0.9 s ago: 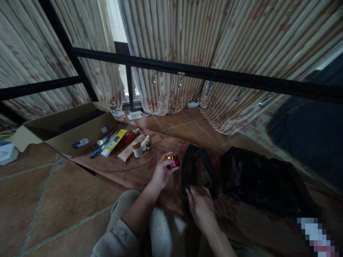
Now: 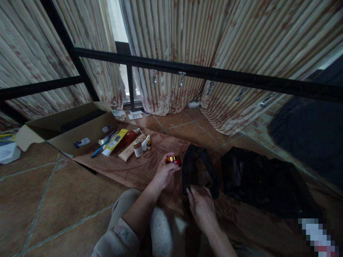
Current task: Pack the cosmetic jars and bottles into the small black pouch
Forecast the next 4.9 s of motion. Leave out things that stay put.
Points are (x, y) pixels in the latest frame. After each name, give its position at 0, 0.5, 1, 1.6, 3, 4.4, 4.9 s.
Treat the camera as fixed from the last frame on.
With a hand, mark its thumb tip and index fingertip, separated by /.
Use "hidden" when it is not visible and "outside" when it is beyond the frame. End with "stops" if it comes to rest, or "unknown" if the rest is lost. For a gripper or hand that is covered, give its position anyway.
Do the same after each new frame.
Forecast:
left hand: (178, 166)/(174, 155) (170, 156)/(175, 158) (161, 153)/(175, 157) (163, 152)/(174, 156) (170, 154)/(177, 157) (166, 151)/(175, 154) (167, 151)/(175, 155)

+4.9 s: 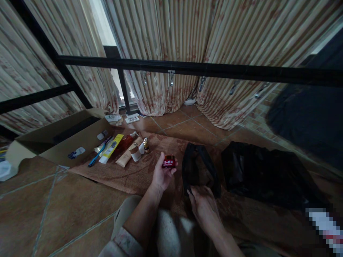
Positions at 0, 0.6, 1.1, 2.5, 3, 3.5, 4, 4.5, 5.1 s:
left hand: (164, 153)/(173, 157) (178, 164)/(170, 153) (173, 163)/(169, 153) (170, 163)/(171, 154) (173, 165)/(171, 154) (173, 167)/(173, 155) (170, 163)/(175, 155) stops

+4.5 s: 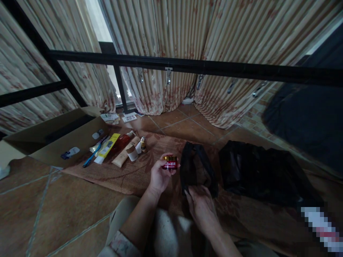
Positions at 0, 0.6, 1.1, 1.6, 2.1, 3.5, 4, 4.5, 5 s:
red cosmetic jar with gold lid: (170, 163) (170, 163) (170, 163) (170, 165) (172, 173) (168, 186) (169, 187) (167, 185) (165, 187)
small black mesh pouch: (198, 171) (198, 171) (198, 171) (198, 170) (200, 172) (224, 195) (228, 199) (211, 187) (208, 187)
left hand: (167, 162)/(171, 155) (168, 162)/(171, 155) (168, 162)/(171, 155) (169, 162)/(170, 159) (171, 169)/(172, 169) (168, 181)/(168, 180) (170, 182)/(169, 182) (168, 183)/(167, 181) (167, 184)/(166, 181)
right hand: (189, 192)/(184, 194) (188, 192)/(184, 195) (188, 192)/(184, 195) (188, 192)/(184, 194) (190, 196)/(187, 199) (220, 217)/(212, 219) (228, 222)/(222, 223) (207, 209)/(205, 209) (200, 212)/(199, 211)

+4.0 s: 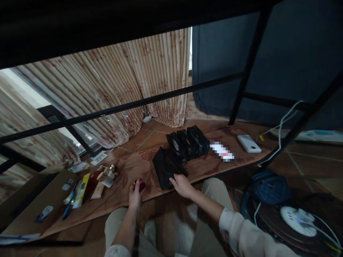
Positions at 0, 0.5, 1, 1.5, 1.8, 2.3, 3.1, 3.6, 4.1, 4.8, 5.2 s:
red cosmetic jar with gold lid: (139, 186) (138, 186) (137, 187) (136, 187) (135, 189) (124, 194) (132, 180) (134, 180) (135, 182) (132, 186) (132, 189)
small black mesh pouch: (168, 168) (160, 167) (158, 169) (154, 168) (147, 174) (151, 178) (150, 180) (147, 180) (151, 181) (152, 172) (154, 171)
left hand: (138, 182)/(139, 183) (137, 183)/(138, 183) (136, 184)/(137, 184) (134, 184)/(137, 184) (133, 186)/(135, 185) (119, 194)/(124, 191) (132, 178)/(132, 173) (134, 178)/(135, 174) (138, 182)/(135, 175) (139, 191)/(130, 178) (138, 193)/(130, 181)
right hand: (171, 179)/(171, 183) (160, 180)/(162, 183) (158, 185)/(160, 186) (153, 183)/(152, 175) (156, 186)/(149, 185) (169, 182)/(163, 182) (161, 184)/(154, 181) (153, 171)/(153, 167) (155, 168)/(158, 171) (159, 170)/(162, 172) (161, 171)/(165, 173)

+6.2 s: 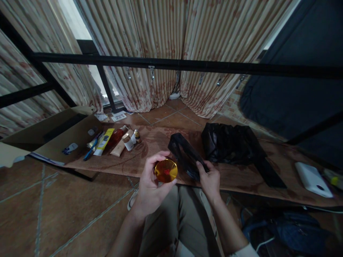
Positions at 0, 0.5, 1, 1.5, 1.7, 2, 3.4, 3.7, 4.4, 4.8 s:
red cosmetic jar with gold lid: (166, 171) (167, 171) (168, 168) (161, 165) (158, 167) (155, 166) (157, 173) stops
small black mesh pouch: (186, 156) (185, 157) (186, 158) (185, 158) (185, 158) (180, 162) (171, 176) stops
left hand: (176, 180)/(166, 161) (176, 180)/(167, 161) (176, 176)/(167, 156) (155, 161)/(160, 158) (157, 163)/(159, 161) (156, 170)/(156, 161) (149, 165)/(159, 166) stops
right hand: (199, 163)/(198, 164) (198, 162)/(196, 165) (198, 162)/(197, 164) (197, 163)/(196, 164) (197, 163)/(197, 164) (193, 165)/(192, 166) (183, 171)/(181, 171) stops

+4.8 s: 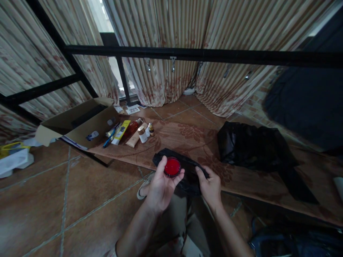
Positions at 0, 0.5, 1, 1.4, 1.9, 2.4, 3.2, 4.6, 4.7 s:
left hand: (167, 158)/(174, 161) (174, 164)/(172, 165) (175, 170)/(173, 166) (175, 164)/(175, 167) (175, 167)/(173, 161) (175, 168)/(170, 156) (180, 172)/(169, 153) (177, 170)/(167, 154) (177, 170)/(167, 155)

